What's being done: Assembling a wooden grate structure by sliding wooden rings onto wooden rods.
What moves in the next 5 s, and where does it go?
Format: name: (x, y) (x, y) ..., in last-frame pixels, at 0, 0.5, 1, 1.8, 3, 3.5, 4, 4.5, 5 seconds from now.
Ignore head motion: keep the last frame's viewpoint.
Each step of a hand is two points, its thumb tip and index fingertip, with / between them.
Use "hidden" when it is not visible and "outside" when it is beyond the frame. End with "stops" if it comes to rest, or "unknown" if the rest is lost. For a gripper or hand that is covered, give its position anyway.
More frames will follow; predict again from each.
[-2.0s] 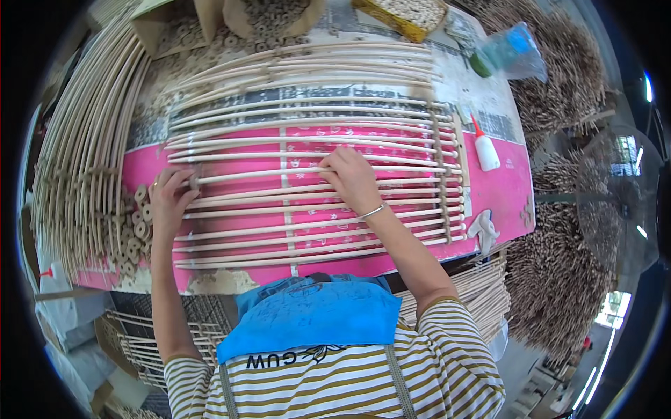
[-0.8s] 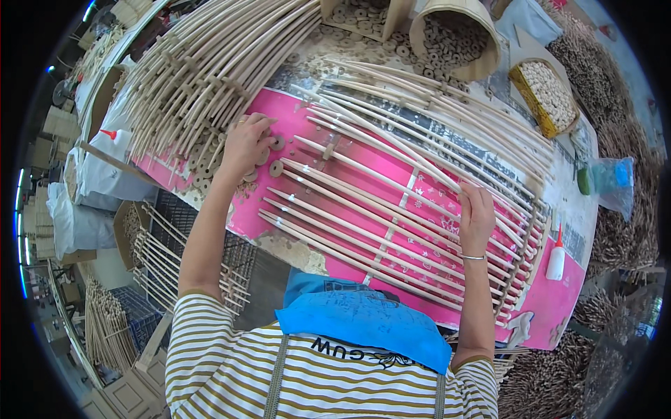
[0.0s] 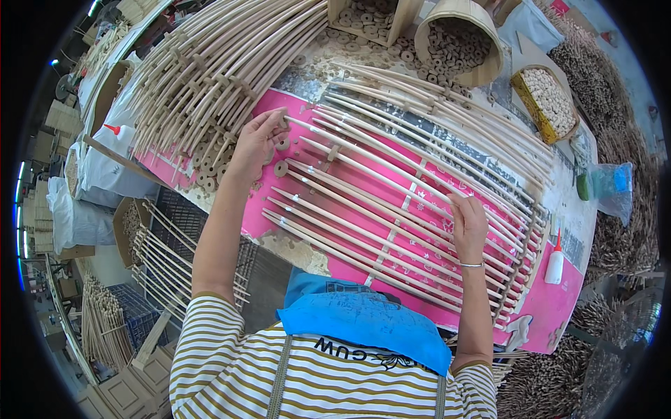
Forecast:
wooden rod with knob end: (414, 180) (413, 181) (415, 181) (424, 186) (423, 189) (425, 188) (425, 190) (425, 181) (419, 176)
brown wooden ring: (280, 125) (276, 119) (292, 125) hidden (326, 141) (334, 140) (337, 140) stops
left hand: (276, 114)/(286, 112) (280, 129)/(280, 103) (292, 129)/(298, 106) (313, 140)/(322, 113) (320, 147)/(331, 127) (329, 144)/(340, 126) (332, 143)/(345, 128) (281, 145)/(282, 131) (280, 168)/(280, 148)
right hand: (455, 205)/(453, 197) (454, 205)/(452, 197) (444, 202)/(444, 193) (439, 198)/(443, 196) (444, 205)/(447, 202) (444, 205)/(450, 202) (444, 201)/(448, 200) (449, 190)/(451, 188) (461, 200)/(463, 194)

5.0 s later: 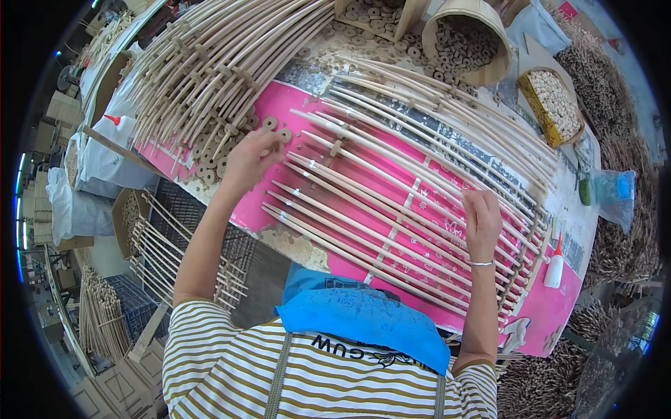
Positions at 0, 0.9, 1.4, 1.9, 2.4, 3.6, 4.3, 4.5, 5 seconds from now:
wooden rod with knob end: (423, 173) (435, 178) stops
wooden rod with knob end: (412, 216) (416, 193) (422, 203) (421, 200) (423, 205) (430, 209) (420, 215) (417, 217) (428, 223)
brown wooden ring: (277, 153) (287, 137) (300, 144) (321, 149) (325, 159) (314, 150) (334, 165) (330, 167) (329, 156)
left hand: (282, 161)/(282, 140) (312, 141)/(283, 107) (304, 143)/(299, 114) (309, 163)/(322, 134) (317, 167)/(328, 151) (311, 160)/(324, 145) (319, 126)/(327, 119) (326, 116)/(333, 108) (392, 187)/(402, 180)
right hand: (465, 199)/(466, 193) (446, 213)/(451, 211) (432, 211)/(438, 209) (438, 214)/(442, 209) (438, 221)/(444, 216) (434, 214)/(441, 214) (439, 232)/(444, 228) (439, 236)/(444, 233) (425, 245)/(432, 242)

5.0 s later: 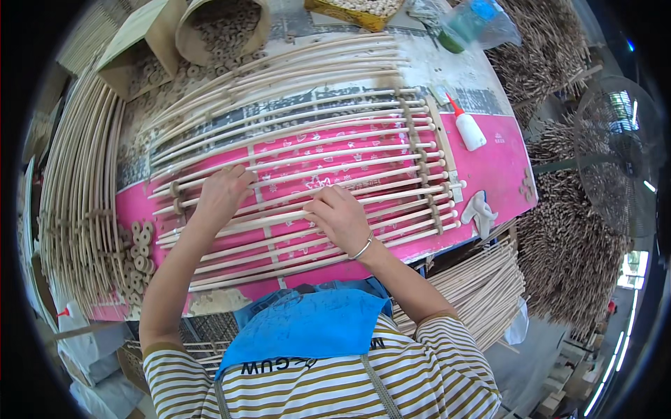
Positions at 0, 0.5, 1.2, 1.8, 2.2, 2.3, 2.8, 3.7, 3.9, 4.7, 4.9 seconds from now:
wooden rod with knob end: (298, 195) (298, 195) (301, 176) (306, 174) (305, 175) (304, 175) (302, 179) stops
brown wooden ring: (181, 218) (175, 210) (177, 209) hidden hidden hidden hidden hidden hidden (174, 210) (187, 202)
left hand: (249, 193)/(251, 181) (243, 196)/(244, 187) (249, 195)/(249, 183) (247, 188)/(248, 181) (245, 189)/(246, 183) (245, 189)/(247, 184) (246, 193)/(251, 194) (249, 190)/(255, 191) (249, 189)/(253, 187) (251, 192)/(256, 178) (256, 178)/(263, 162)
right hand: (308, 217)/(311, 209) (306, 214)/(309, 207) (304, 215)/(308, 208) (430, 156)/(431, 142) (424, 162)/(424, 149) (424, 163)/(424, 151) (422, 163)/(425, 150) (420, 161)/(421, 146) (441, 150)/(442, 140) (438, 154)/(437, 148) (430, 150)/(428, 143)

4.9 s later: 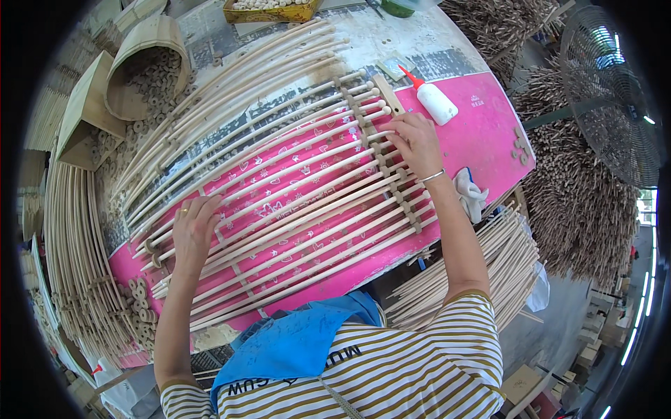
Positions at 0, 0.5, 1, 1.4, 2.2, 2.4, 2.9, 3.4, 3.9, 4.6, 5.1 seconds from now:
wooden rod with knob end: (256, 183) (255, 171) (265, 184) (266, 185) (263, 181) (262, 183) (285, 220) (279, 238) (279, 279) (286, 276) (294, 286)
brown wooden ring: (149, 248) (145, 245) (157, 257) (157, 254) (156, 249) (155, 246) (171, 286) (164, 305) (177, 339) (187, 325) (187, 331)
left hand: (215, 217)/(216, 200) (216, 207)/(220, 196) (223, 210)/(227, 200) (225, 208)/(228, 198) (225, 209)/(231, 191) (223, 217)/(224, 192) (239, 256)/(239, 234) (249, 272)/(252, 251) (250, 307)/(252, 290) (262, 304)/(264, 292) (163, 254)/(148, 232)
right hand: (390, 135)/(386, 128) (368, 142)/(362, 129) (372, 137)/(371, 124) (373, 138)/(371, 127) (416, 127)/(415, 122) (421, 134)/(419, 129) (402, 179)/(400, 167) (419, 178)/(417, 169) (389, 220)/(386, 202) (293, 165)/(286, 157) (286, 169)/(282, 162)

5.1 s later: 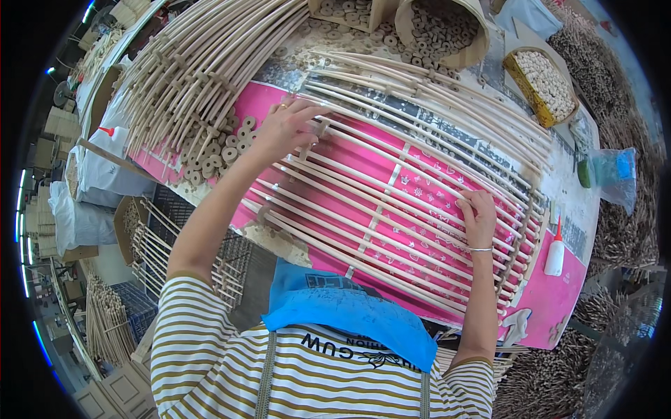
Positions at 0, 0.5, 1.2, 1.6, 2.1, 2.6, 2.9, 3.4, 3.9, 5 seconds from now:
wooden rod with knob end: (421, 168) (418, 168) (416, 167) (416, 168) (417, 169) (417, 169) (417, 169) (417, 169) (418, 164) (202, 134)
wooden rod with knob end: (407, 194) (407, 194) (407, 194) (407, 194) (402, 197) (411, 193) (420, 191) (436, 199) (419, 190) (160, 191)
brown wooden ring: (322, 127) (322, 127) (317, 125) (318, 125) (323, 123) (323, 123) (323, 123) (323, 123) (328, 126) (136, 251)
brown wooden ring: (304, 153) (304, 153) (304, 153) (304, 153) (304, 149) (313, 141) (309, 136) (313, 137) (318, 138) (140, 267)
left hand: (315, 139)/(328, 112) (316, 137)/(325, 122) (311, 135)/(320, 122) (312, 134)/(321, 120) (298, 159)/(309, 141) (305, 147)/(316, 131) (298, 139)/(307, 119) (329, 152)/(339, 137) (385, 183)/(403, 176) (204, 182)/(198, 168)
right hand: (460, 201)/(463, 195) (458, 203)/(461, 198) (458, 203)/(462, 199) (458, 202)/(461, 197) (438, 215)/(442, 209) (442, 211)/(445, 207) (436, 204)/(439, 199) (419, 235)/(422, 229) (408, 260)/(410, 254) (414, 240)/(408, 236)

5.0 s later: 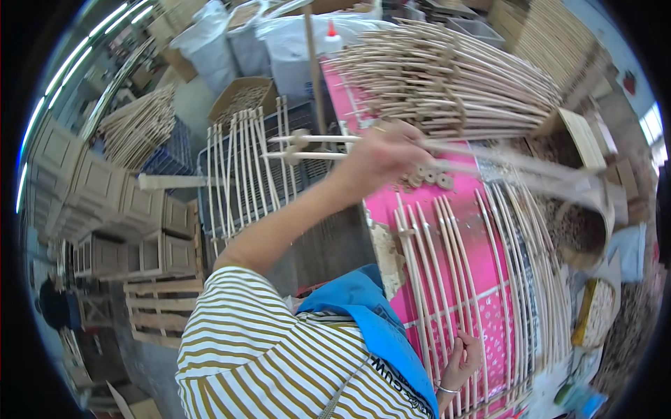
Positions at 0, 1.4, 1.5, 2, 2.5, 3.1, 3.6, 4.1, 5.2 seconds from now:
wooden rod with knob end: (426, 330) (426, 330) (426, 330) (426, 330) (413, 335) (489, 318) (486, 303) (488, 304) (497, 295)
wooden rod with knob end: (446, 147) (269, 170) (274, 167) (321, 178) hidden hidden hidden hidden hidden
wooden rod with knob end: (446, 166) (260, 170) (264, 167) (313, 180) hidden hidden hidden hidden hidden
brown wooden ring: (405, 233) (405, 233) (405, 233) (405, 233) (401, 223) (467, 206) (466, 209) (472, 222) (475, 214)
brown wooden ring: (300, 139) (273, 226) (274, 224) hidden hidden hidden hidden hidden hidden
brown wooden ring: (292, 155) (260, 227) (258, 225) hidden hidden hidden hidden hidden hidden
left hand: (413, 173)/(425, 163) (264, 161)/(262, 157) (269, 150)/(268, 145) (402, 223)/(424, 205) (381, 224)/(407, 221) (454, 206)/(472, 201) (457, 215)/(475, 210) (460, 221)/(477, 216) (445, 196)/(455, 190)
right hand: (459, 339)/(459, 334) (483, 344)/(489, 340) (481, 337)/(488, 331) (475, 332)/(479, 329) (412, 344)/(425, 342) (489, 320)/(495, 320) (487, 315)/(491, 314) (489, 324)/(494, 323) (481, 336)/(488, 334)

